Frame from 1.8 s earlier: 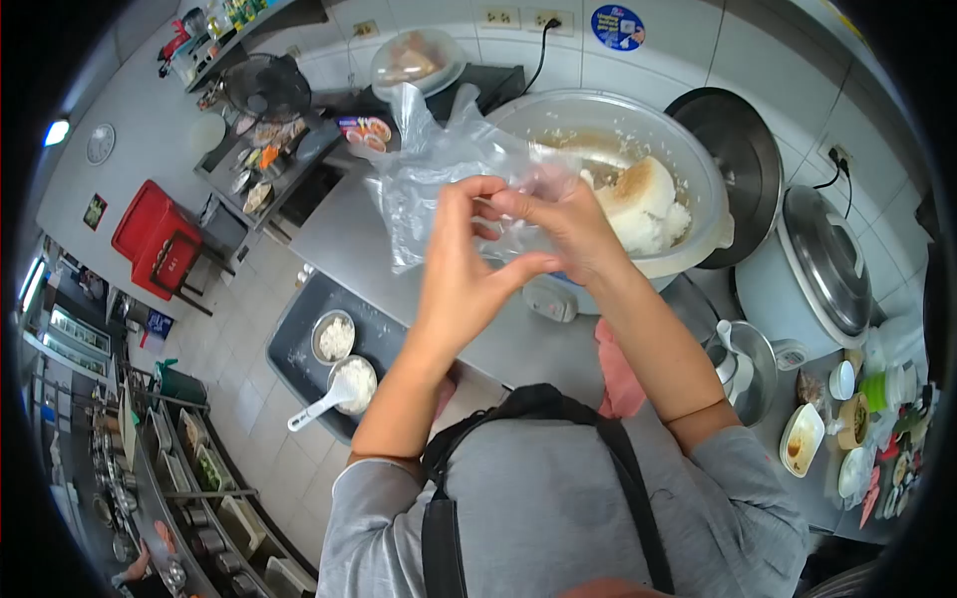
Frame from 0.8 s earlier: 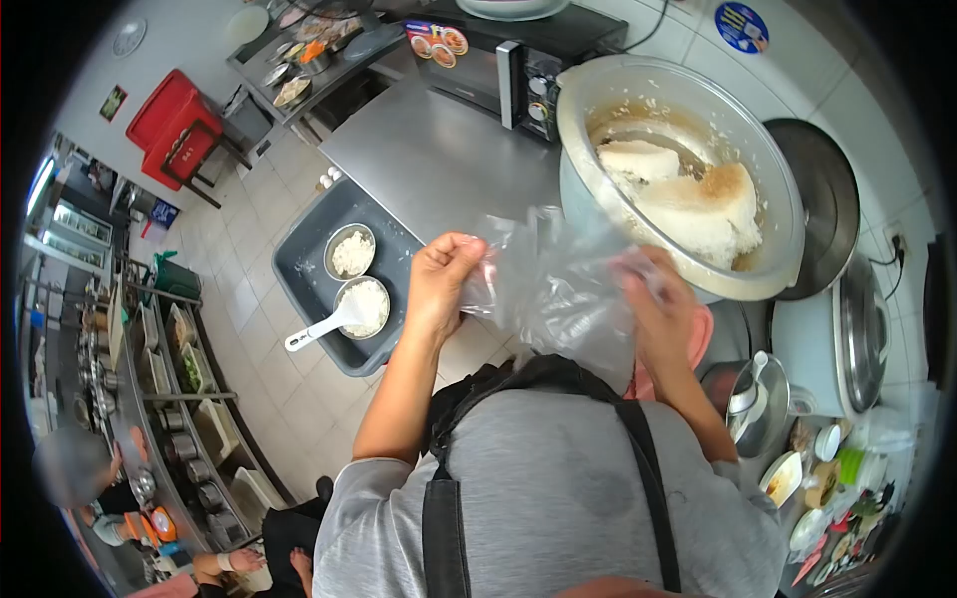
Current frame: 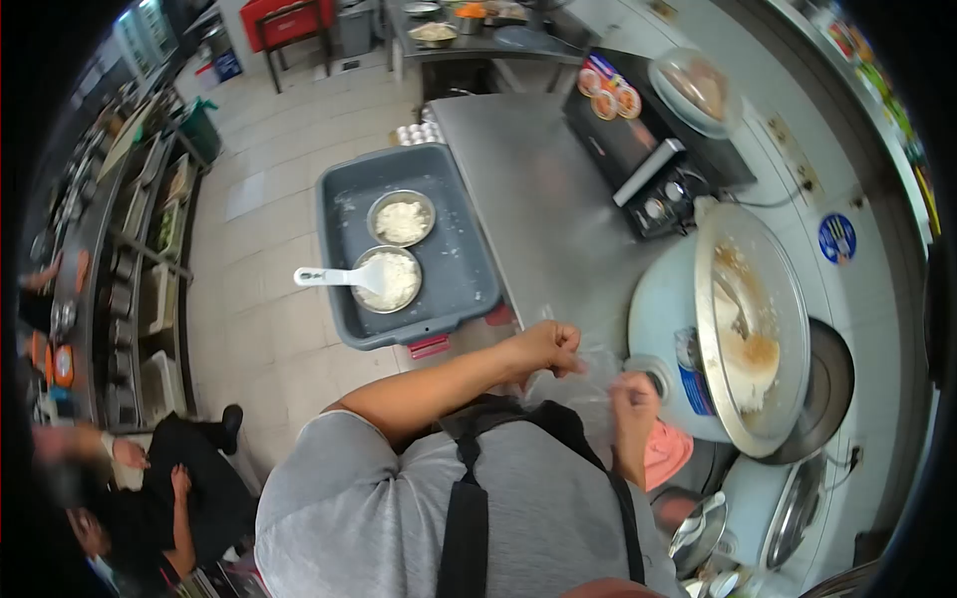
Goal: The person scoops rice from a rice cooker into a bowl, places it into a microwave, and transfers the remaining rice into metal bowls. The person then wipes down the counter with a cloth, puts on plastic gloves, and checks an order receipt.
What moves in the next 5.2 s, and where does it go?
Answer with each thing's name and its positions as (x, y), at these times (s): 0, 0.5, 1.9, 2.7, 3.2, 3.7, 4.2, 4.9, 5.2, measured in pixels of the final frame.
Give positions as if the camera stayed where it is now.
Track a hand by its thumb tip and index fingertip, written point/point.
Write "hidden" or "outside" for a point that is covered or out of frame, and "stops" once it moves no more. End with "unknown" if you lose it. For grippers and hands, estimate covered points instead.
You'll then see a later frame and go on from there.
clear plastic glove: (576, 366) (553, 313) hidden hidden hidden hidden hidden hidden hidden
clear plastic glove: (586, 411) hidden (505, 393) (582, 352) (583, 313) (559, 329) (576, 327) (626, 411) (634, 492)
left hand: (587, 363)/(562, 349) (578, 355)/(591, 355) (605, 262)/(572, 212) (586, 300)/(576, 297) (552, 258)/(542, 261) (536, 277)/(526, 263) (572, 402)/(570, 377) (614, 450)/(615, 448) (606, 524)/(606, 519)
right hand: (611, 385)/(615, 383) (600, 363)/(590, 319) (530, 384)/(528, 332) (652, 340)/(665, 302) (621, 354)/(612, 343) (613, 356)/(604, 361) (572, 377)/(568, 373) (633, 459)/(626, 456) (623, 532)/(617, 530)

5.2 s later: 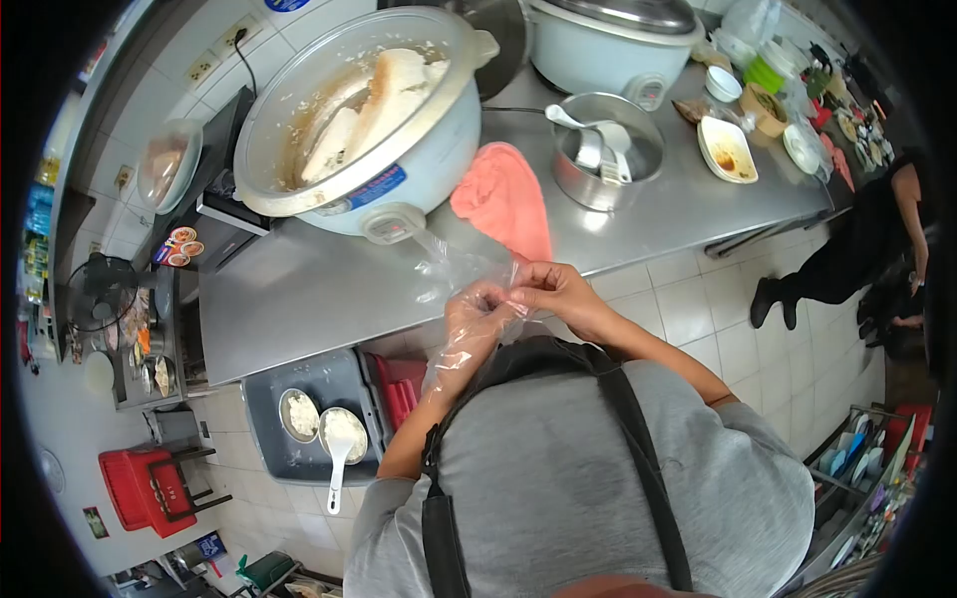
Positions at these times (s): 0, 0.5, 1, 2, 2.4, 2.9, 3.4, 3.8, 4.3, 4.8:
clear plastic glove: (467, 272) (637, 321) (736, 331) (828, 176) hidden hidden hidden hidden hidden hidden
left hand: (516, 298)/(508, 299) (658, 329)/(651, 321) (748, 341)/(740, 344) (829, 201)/(837, 199) (836, 183)/(841, 182) (863, 174)/(864, 174) (846, 147)/(845, 146) (799, 107)/(793, 103) (826, 123)/(822, 120) (860, 147)/(857, 146)
right hand: (515, 289)/(515, 293) (653, 312)/(651, 319) (759, 335)/(760, 343) (835, 175)/(821, 163) (840, 149)/(820, 135) (853, 119)/(832, 105) unknown

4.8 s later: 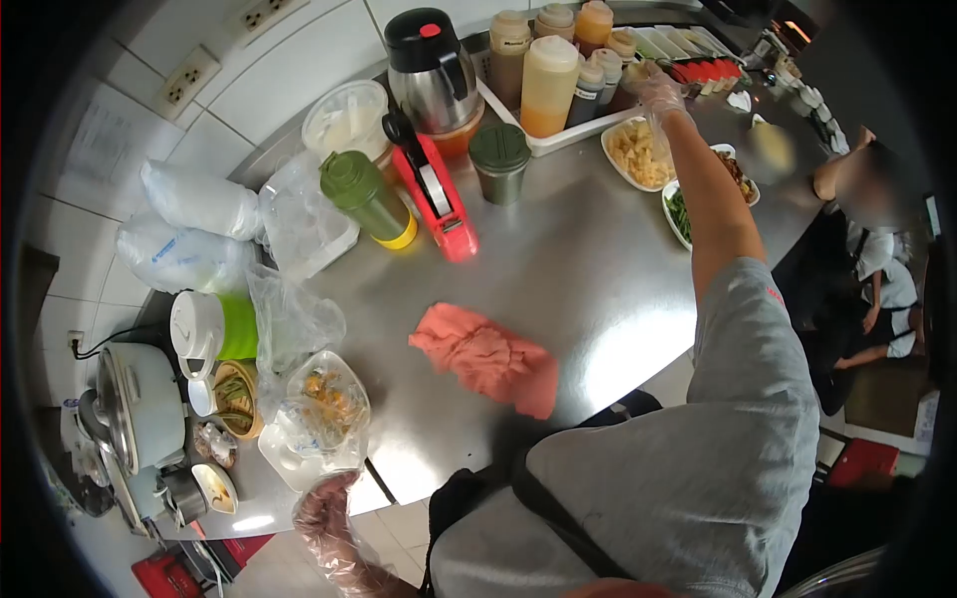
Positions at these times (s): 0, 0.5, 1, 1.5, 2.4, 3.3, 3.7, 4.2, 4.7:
small sauce squeeze bottle: (631, 84) (670, 77) (636, 311) (698, 226) (657, 61) (633, 80) stops
left hand: (338, 486)/(340, 477) (517, 383)/(516, 357) (672, 356)/(645, 299) (725, 264)/(713, 193) (693, 87)/(667, 53) (813, 247)/(808, 182) outside outside outside
right hand: (630, 69)/(639, 60) (665, 76)/(669, 51) (676, 301)/(658, 278) (778, 171)/(753, 160) (769, 126)/(747, 109) (826, 132)/(779, 81) (685, 470)/(611, 407) outside outside

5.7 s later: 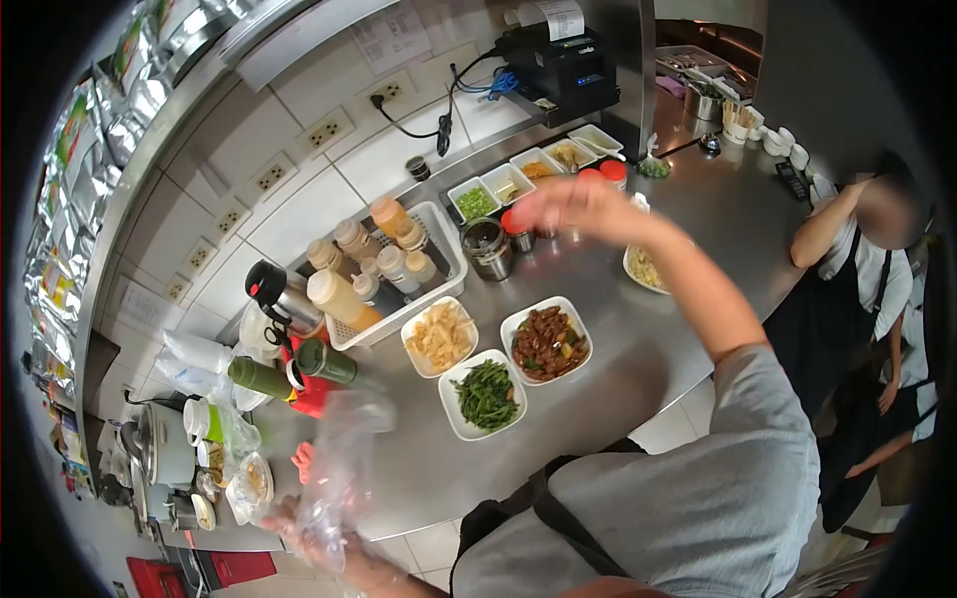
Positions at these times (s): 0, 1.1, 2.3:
paper order receipt: (562, 19) (495, 171) (401, 290)
clear plastic glove: (341, 471) (547, 250) (487, 361)
left hand: (289, 519)/(263, 500) (388, 190)/(462, 178) (390, 345)/(389, 346)
right hand: (546, 217)/(523, 208) (562, 136)/(485, 100) outside

